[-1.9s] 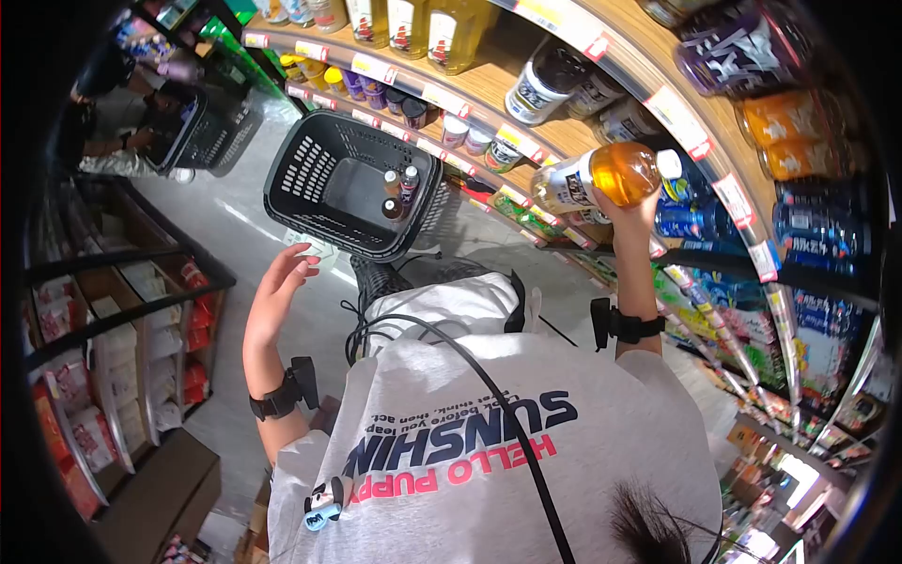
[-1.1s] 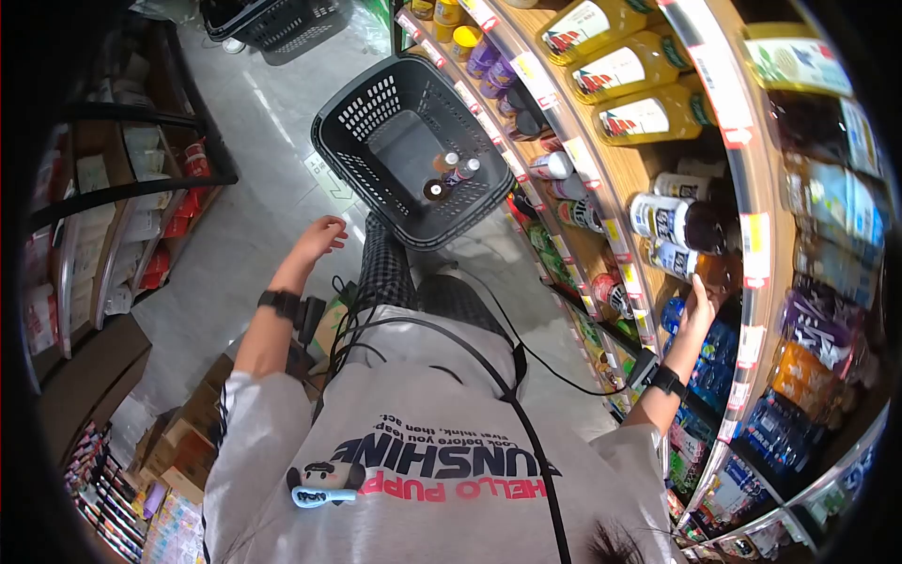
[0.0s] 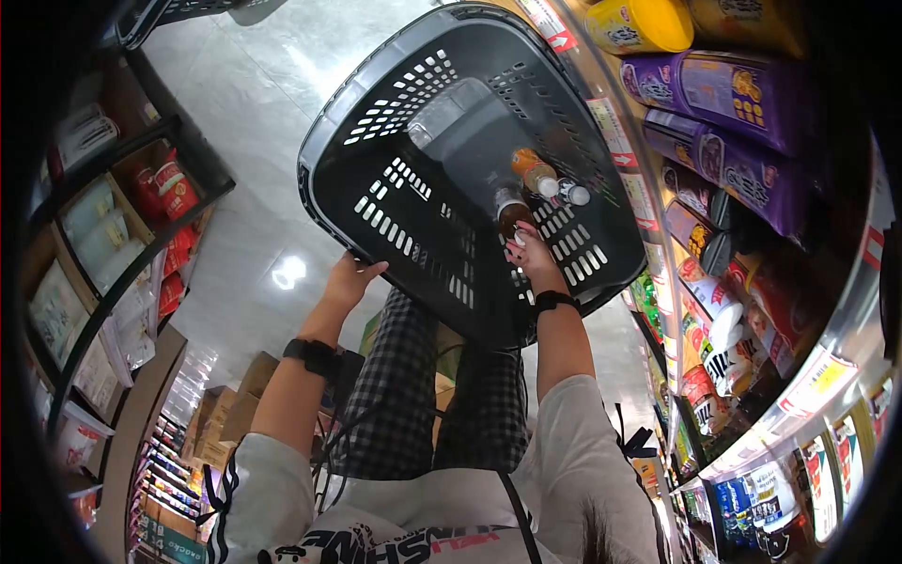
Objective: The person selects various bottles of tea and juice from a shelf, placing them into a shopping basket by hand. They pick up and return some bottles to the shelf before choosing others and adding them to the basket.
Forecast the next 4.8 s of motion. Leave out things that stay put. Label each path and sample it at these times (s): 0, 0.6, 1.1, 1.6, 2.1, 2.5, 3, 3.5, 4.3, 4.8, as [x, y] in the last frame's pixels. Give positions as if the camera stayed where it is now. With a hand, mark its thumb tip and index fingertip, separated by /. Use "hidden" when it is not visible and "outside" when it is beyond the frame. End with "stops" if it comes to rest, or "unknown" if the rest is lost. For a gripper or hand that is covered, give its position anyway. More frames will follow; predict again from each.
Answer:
amber tea bottle with white label: [513, 219] [510, 296] outside outside outside [725, 555] [750, 508] [749, 520] stops
left hand: [385, 265]/[366, 255] [461, 343]/[463, 282] outside outside outside outside outside outside outside outside
right hand: [517, 232]/[518, 222] [515, 342]/[520, 335] outside outside outside outside/[734, 556] [752, 521]/[773, 507] outside outside outside

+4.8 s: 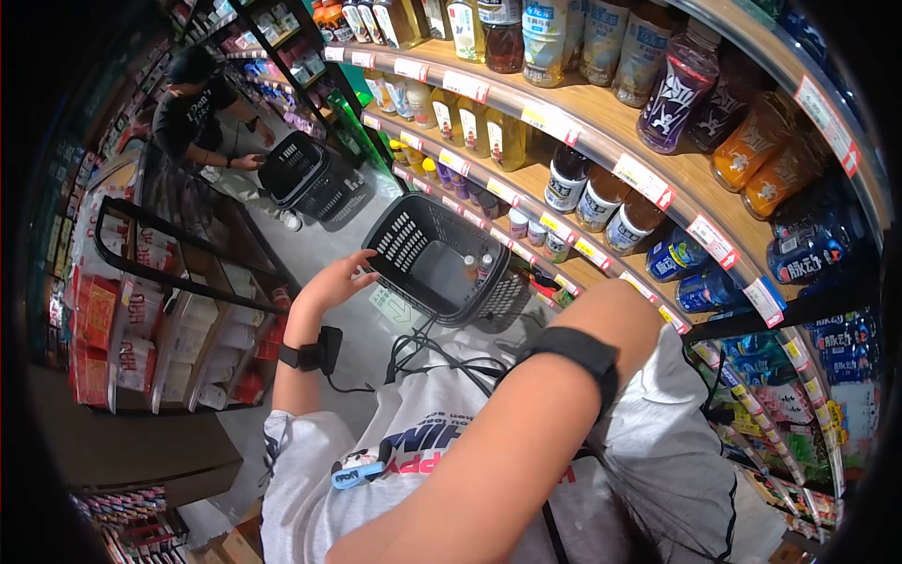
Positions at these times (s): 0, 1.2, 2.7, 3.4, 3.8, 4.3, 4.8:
orange sports drink bottle: [471, 268] [471, 268] [434, 278] [457, 180] [476, 157] [521, 229] [752, 194]
left hand: [377, 278]/[376, 256] [384, 270]/[371, 256] [406, 265]/[413, 238] [411, 199]/[412, 155] [435, 175]/[452, 138] [493, 241]/[530, 213] [475, 244]/[489, 233]
right hand: outside [464, 277]/[464, 278] [405, 250]/[409, 238] [482, 196]/[503, 169] [536, 236]/[534, 223] [493, 271]/[522, 182] [753, 192]/[770, 180]

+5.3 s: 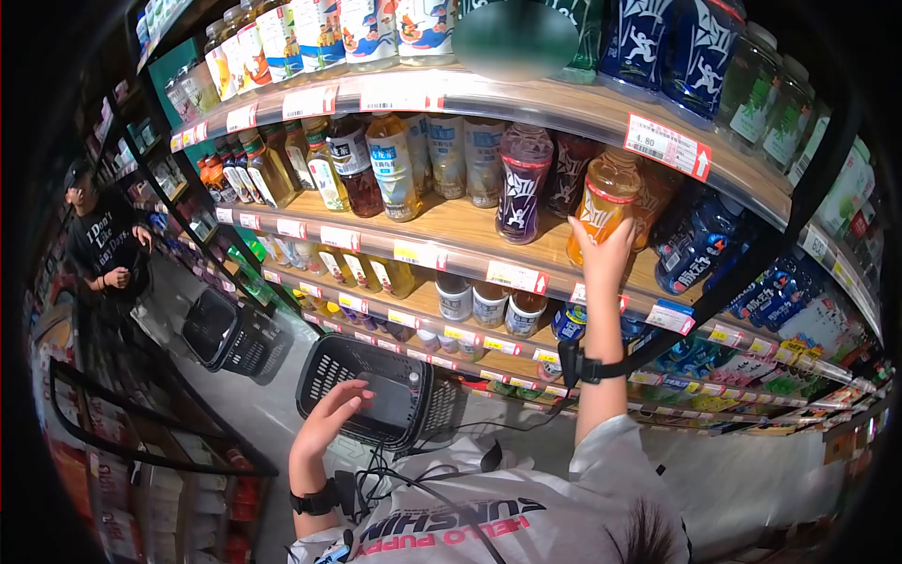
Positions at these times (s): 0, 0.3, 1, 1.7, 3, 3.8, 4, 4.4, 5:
purple sports drink bottle: [413, 381] [413, 381] [413, 381] [406, 386] [331, 391] [458, 420] [475, 414] [586, 284] [569, 199]
left hand: [358, 399]/[366, 384] [354, 396]/[361, 385] [352, 440]/[349, 436] [351, 433]/[344, 420] [352, 409]/[330, 377] [444, 449]/[435, 397] [447, 440]/[443, 388] [370, 419]/[366, 387] [327, 414]/[319, 388]
right hand: [571, 220]/[626, 208] [569, 237]/[632, 226] [404, 409]/[403, 409] [407, 381]/[418, 375] [438, 409]/[437, 389] [429, 456]/[448, 404] [447, 441]/[477, 390] [553, 308]/[622, 276] [543, 210]/[595, 196]

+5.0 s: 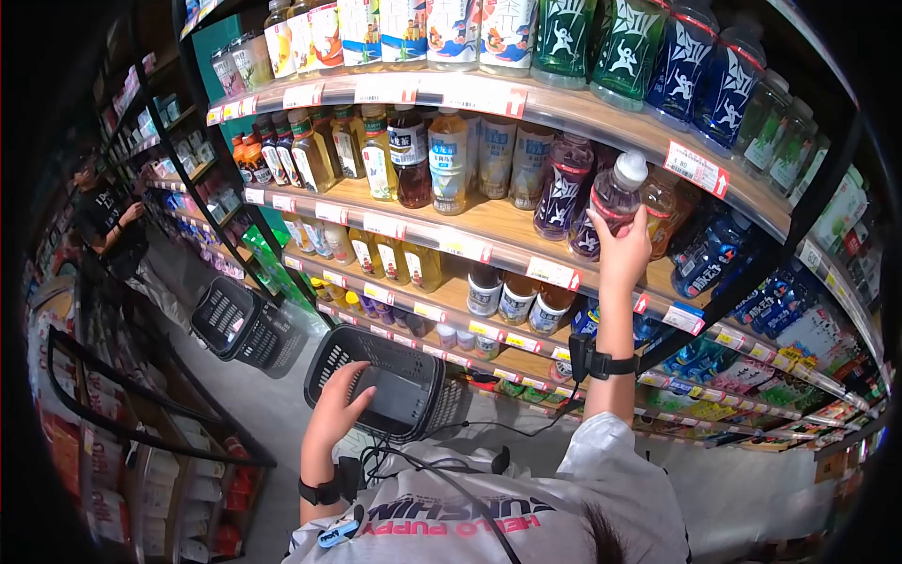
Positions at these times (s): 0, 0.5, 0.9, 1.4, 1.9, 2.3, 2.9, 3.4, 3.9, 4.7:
orange sports drink bottle: [654, 209] [654, 209] [654, 209] [654, 209] [654, 209] [654, 209] [654, 209] [654, 209] [654, 209] [646, 227]
left hand: [372, 392]/[365, 366] [364, 402]/[356, 377] [369, 410]/[360, 385] [371, 402]/[365, 378] [353, 410]/[344, 387] [350, 414]/[342, 391] [377, 405]/[376, 386] [414, 408]/[415, 389] [440, 409]/[441, 386] [403, 422]/[401, 401]
right hand: [589, 214]/[631, 205] [594, 205]/[634, 193] [582, 235]/[596, 222] [575, 243]/[580, 238] [526, 229]/[533, 214] [531, 227]/[540, 216] outside outside outside [641, 218]/[677, 209]

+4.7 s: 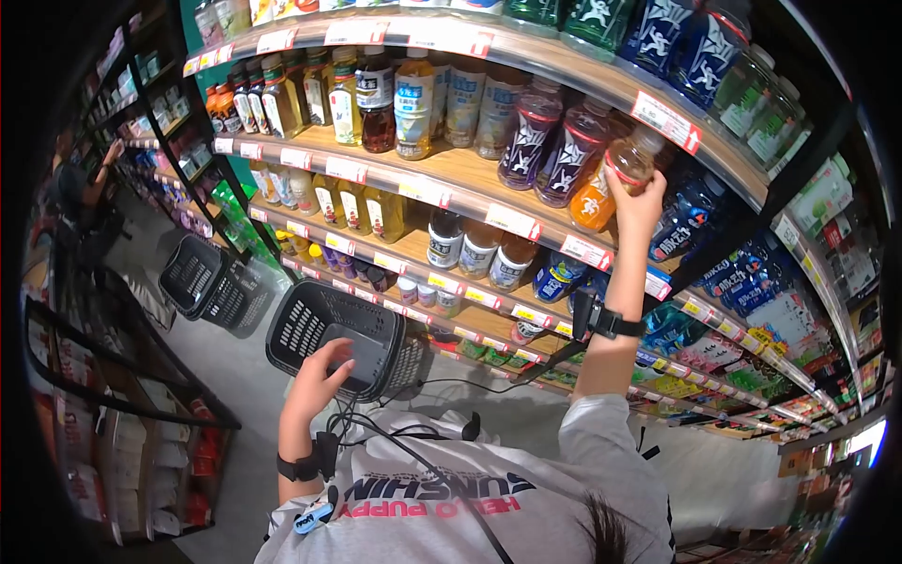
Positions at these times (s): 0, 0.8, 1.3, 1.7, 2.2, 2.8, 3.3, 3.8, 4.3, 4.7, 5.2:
orange sports drink bottle: [613, 182] [474, 283] [377, 346] [342, 353] [367, 365] [372, 371] stops
purple sports drink bottle: [572, 154] [572, 154] [572, 154] [572, 154] [572, 154] [572, 154] [572, 154] [572, 154] [566, 157] [587, 190] [581, 233]
left hand: [351, 365]/[350, 344] [350, 337]/[350, 312] [366, 358]/[364, 333] [341, 353]/[344, 344] [329, 376]/[327, 368] [332, 375]/[329, 368] [320, 350]/[317, 338] [380, 336]/[379, 318] [392, 331]/[395, 307] [361, 345]/[359, 324] [352, 328]/[352, 309]
right hand: [607, 169]/[647, 166] [457, 284]/[481, 243] [359, 357]/[372, 330] [350, 347]/[355, 346] [365, 371]/[366, 365] [360, 379]/[362, 369] [423, 355]/[423, 349] [549, 297]/[549, 288] [566, 110]/[602, 97] [580, 167]/[630, 156] [607, 236]/[626, 207]

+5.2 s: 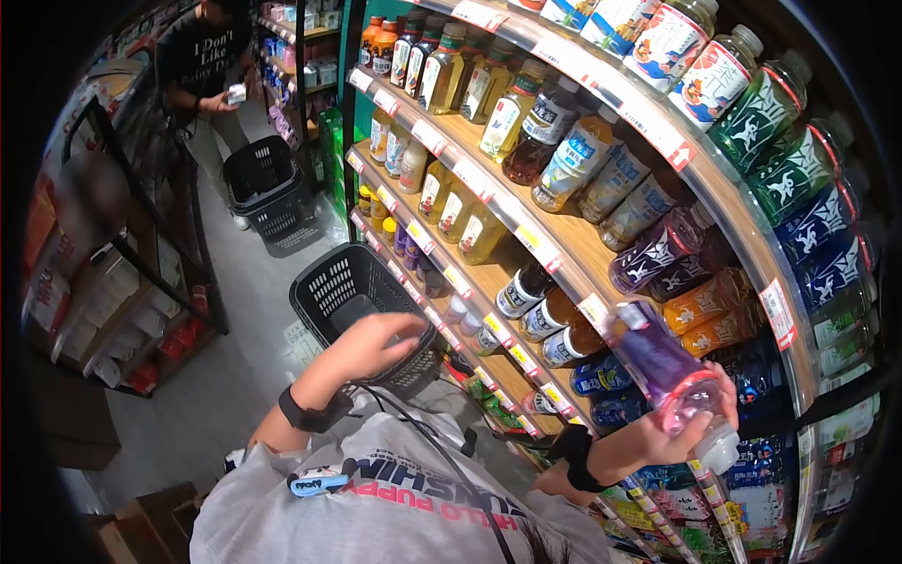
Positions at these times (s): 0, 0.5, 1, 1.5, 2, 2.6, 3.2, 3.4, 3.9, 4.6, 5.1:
purple sports drink bottle: [668, 378] [463, 346] [371, 347] [369, 333] [391, 341] [393, 350] [393, 350] [393, 350] [393, 350] hidden hidden
purple sports drink bottle: [658, 251] [658, 251] [658, 251] [658, 251] [658, 251] [658, 251] [658, 251] [658, 251] [658, 251] [665, 252] [565, 315]
left hand: [415, 346]/[422, 327] [449, 374]/[468, 293] [370, 347]/[386, 333] [316, 292]/[319, 299] [317, 334]/[315, 314] [325, 330]/[323, 321] [354, 339]/[356, 324] [397, 342]/[402, 323] [560, 312]/[587, 284] [661, 271]/[690, 219] [556, 333]/[595, 256]
right hand: [699, 407]/[725, 389] [439, 326]/[454, 311] [389, 342]/[392, 343] [368, 336]/[370, 334] [388, 342]/[388, 342] [376, 353]/[386, 353] [464, 400]/[470, 394] [482, 425]/[491, 417] [513, 424]/[519, 415] [666, 245]/[706, 238] [570, 319]/[632, 297]

